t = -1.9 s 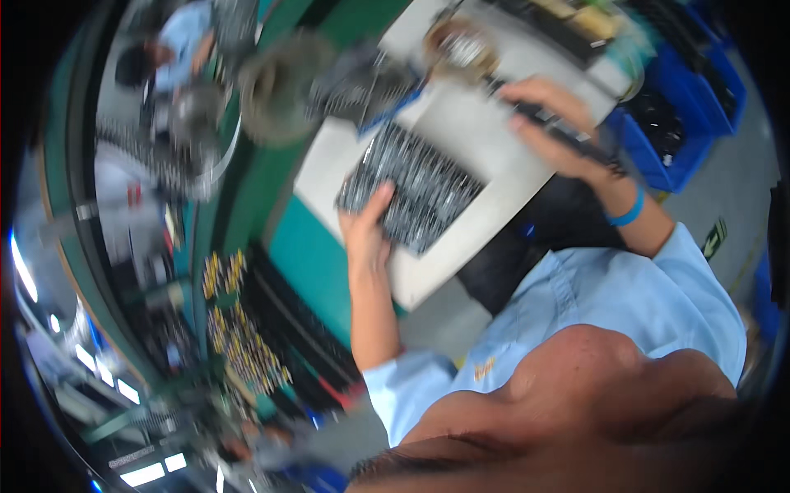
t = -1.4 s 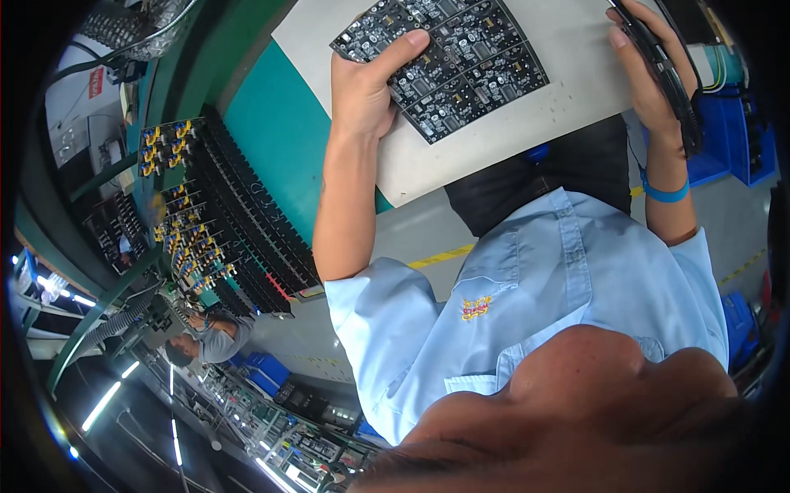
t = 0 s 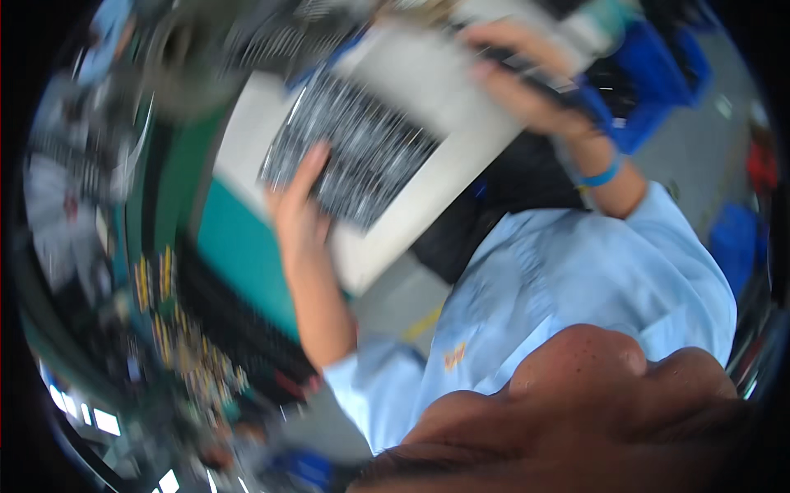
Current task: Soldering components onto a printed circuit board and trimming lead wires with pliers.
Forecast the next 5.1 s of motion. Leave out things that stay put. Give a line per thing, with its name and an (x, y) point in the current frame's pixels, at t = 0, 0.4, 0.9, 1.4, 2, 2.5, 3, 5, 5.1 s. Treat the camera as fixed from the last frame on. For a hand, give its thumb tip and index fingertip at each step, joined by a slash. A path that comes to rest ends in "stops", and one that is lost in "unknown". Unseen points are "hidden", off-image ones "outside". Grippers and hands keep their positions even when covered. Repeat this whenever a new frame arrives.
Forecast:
black circuit board panel: (348, 150) (437, 99) (442, 104) (448, 108) (356, 145) (318, 199) (313, 203) stops
black soldering iron with solder feeder: (518, 67) (636, 22) (655, 30) (650, 30) (518, 57) (452, 95) (441, 102) (475, 75) (474, 74)
left hand: (319, 152)/(310, 141) (390, 90)/(365, 67) unknown
right hand: (483, 71)/(465, 41) (617, 33)/outside (635, 36)/outside (632, 37)/outside (489, 70)/(473, 39) (436, 110)/(424, 78) (425, 115)/(410, 79) (449, 84)/(448, 49) (449, 83)/(448, 48)

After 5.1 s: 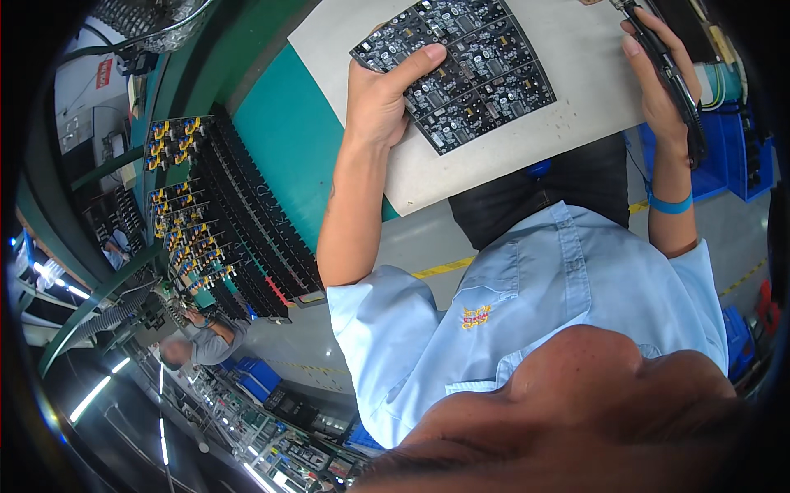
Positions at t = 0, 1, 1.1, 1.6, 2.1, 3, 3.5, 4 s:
black circuit board panel: (456, 71) (568, 34) (585, 51) (624, 46) (607, 56) (434, 90) stops
black soldering iron with solder feeder: (652, 47) hidden hidden hidden hidden (545, 145) (537, 151) (546, 155)
left hand: (438, 54)/(427, 36) (541, 12)/outside (560, 17)/outside (601, 17)/outside (590, 28)/outside (417, 67)/(408, 45) unknown

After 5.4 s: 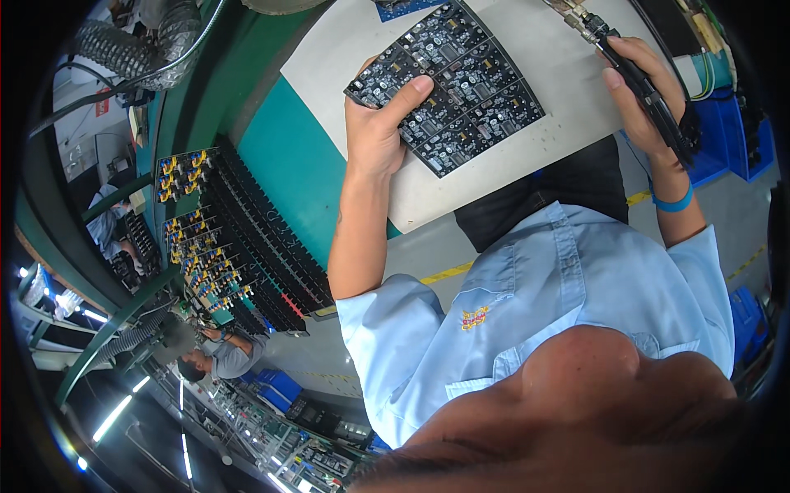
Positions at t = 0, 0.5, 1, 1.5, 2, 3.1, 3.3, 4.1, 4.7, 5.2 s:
black circuit board panel: (448, 89) (440, 90) (528, 186) (573, 284) (579, 258) (548, 220) (549, 214) (622, 302) (604, 335) (549, 240)
black soldering iron with solder feeder: (621, 63) (627, 70) (654, 144) (659, 227) (660, 222) (662, 227) (671, 235) (686, 260) (692, 299) (653, 292)
left hand: (428, 85)/(411, 67) (419, 89)/(400, 66) (528, 227)/(507, 183) (574, 344)/(577, 287) (598, 309)/(610, 265) (491, 170)/(482, 94) (484, 139)/(474, 66) (597, 318)/(636, 308) (591, 334)/(610, 342) (553, 223)/(562, 185)
right hand: (611, 70)/(609, 36) (611, 81)/(616, 39) (579, 151)/(597, 98) (607, 228)/(646, 208) (610, 233)/(644, 220) (612, 188)/(645, 184) (622, 190)/(647, 207) (628, 271)/(675, 253) (653, 302)/(693, 280) (642, 287)/(651, 299)

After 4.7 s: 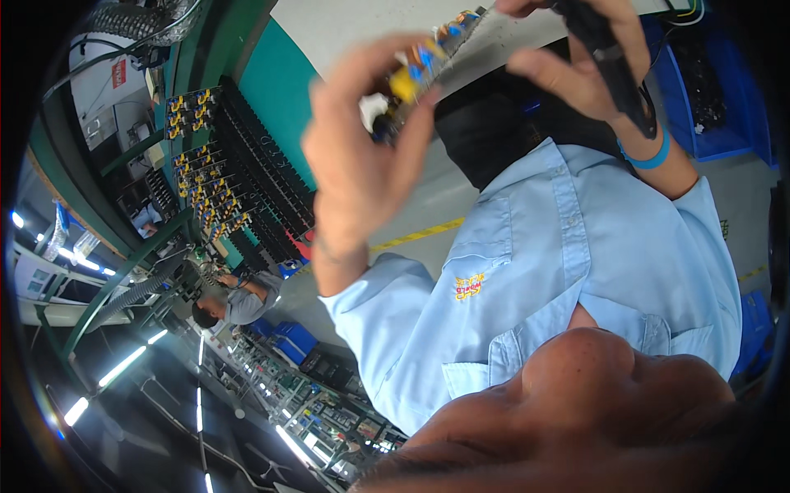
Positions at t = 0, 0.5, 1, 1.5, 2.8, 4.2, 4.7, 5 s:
black circuit board panel: (422, 71) (389, 35) (386, 32) (383, 33) (384, 24) outside outside outside
black soldering iron with solder feeder: (589, 27) (541, 57) (506, 36) (506, 35) outside outside outside outside
left hand: (429, 94)/(397, 52) (376, 13)/outside (362, 10)/outside (361, 9)/outside (350, 20)/outside outside outside outside
right hand: (519, 44)/outside (536, 69)/(522, 48) (503, 47)/(478, 31) (503, 48)/(477, 32) outside outside outside outside

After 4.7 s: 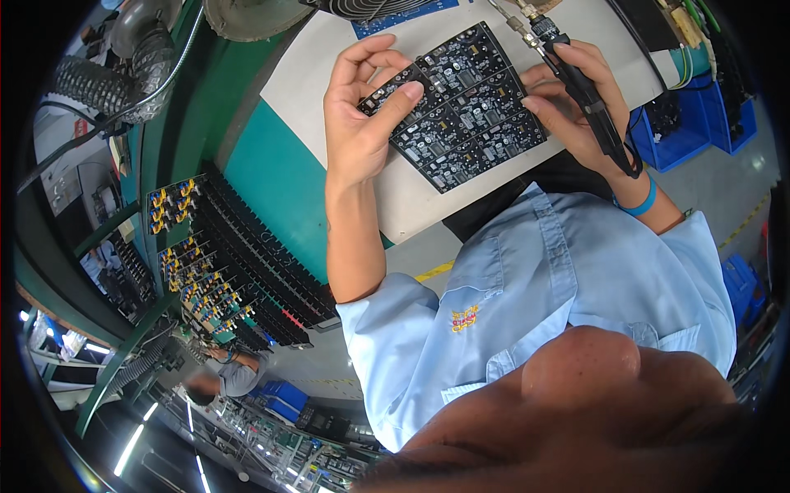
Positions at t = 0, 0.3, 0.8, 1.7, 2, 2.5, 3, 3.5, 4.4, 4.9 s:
black soldering iron with solder feeder: (567, 69) (598, 112) (602, 131) (616, 58) (617, 53) (575, 123) hidden hidden (571, 148) (621, 69)
right hand: (539, 101)/(556, 45) (587, 130)/(593, 97) (591, 146)/(591, 121) (587, 65)/(599, 26) (591, 62)/(604, 22) (571, 145)/(564, 113) unknown

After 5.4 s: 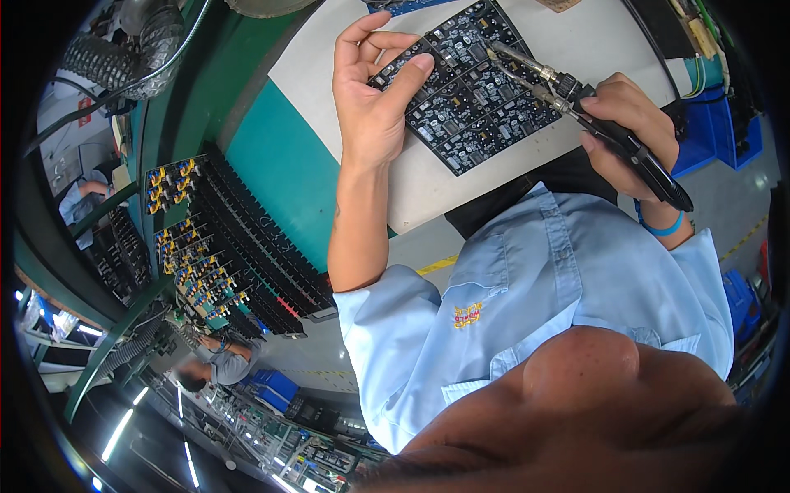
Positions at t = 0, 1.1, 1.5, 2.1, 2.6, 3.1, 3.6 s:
black circuit board panel: (469, 88) (473, 81) (474, 79) (467, 74) (467, 75) (474, 69) (472, 76)
black soldering iron with solder feeder: (595, 115) (624, 60) (605, 56) (586, 55) (592, 58) (610, 57) (606, 65)
right hand: (590, 138)/(581, 104) (596, 68)/(610, 32) (576, 68)/(587, 30) (558, 84)/(569, 34) (560, 82)/(576, 33) (567, 73)/(594, 25) (568, 76)/(592, 31)

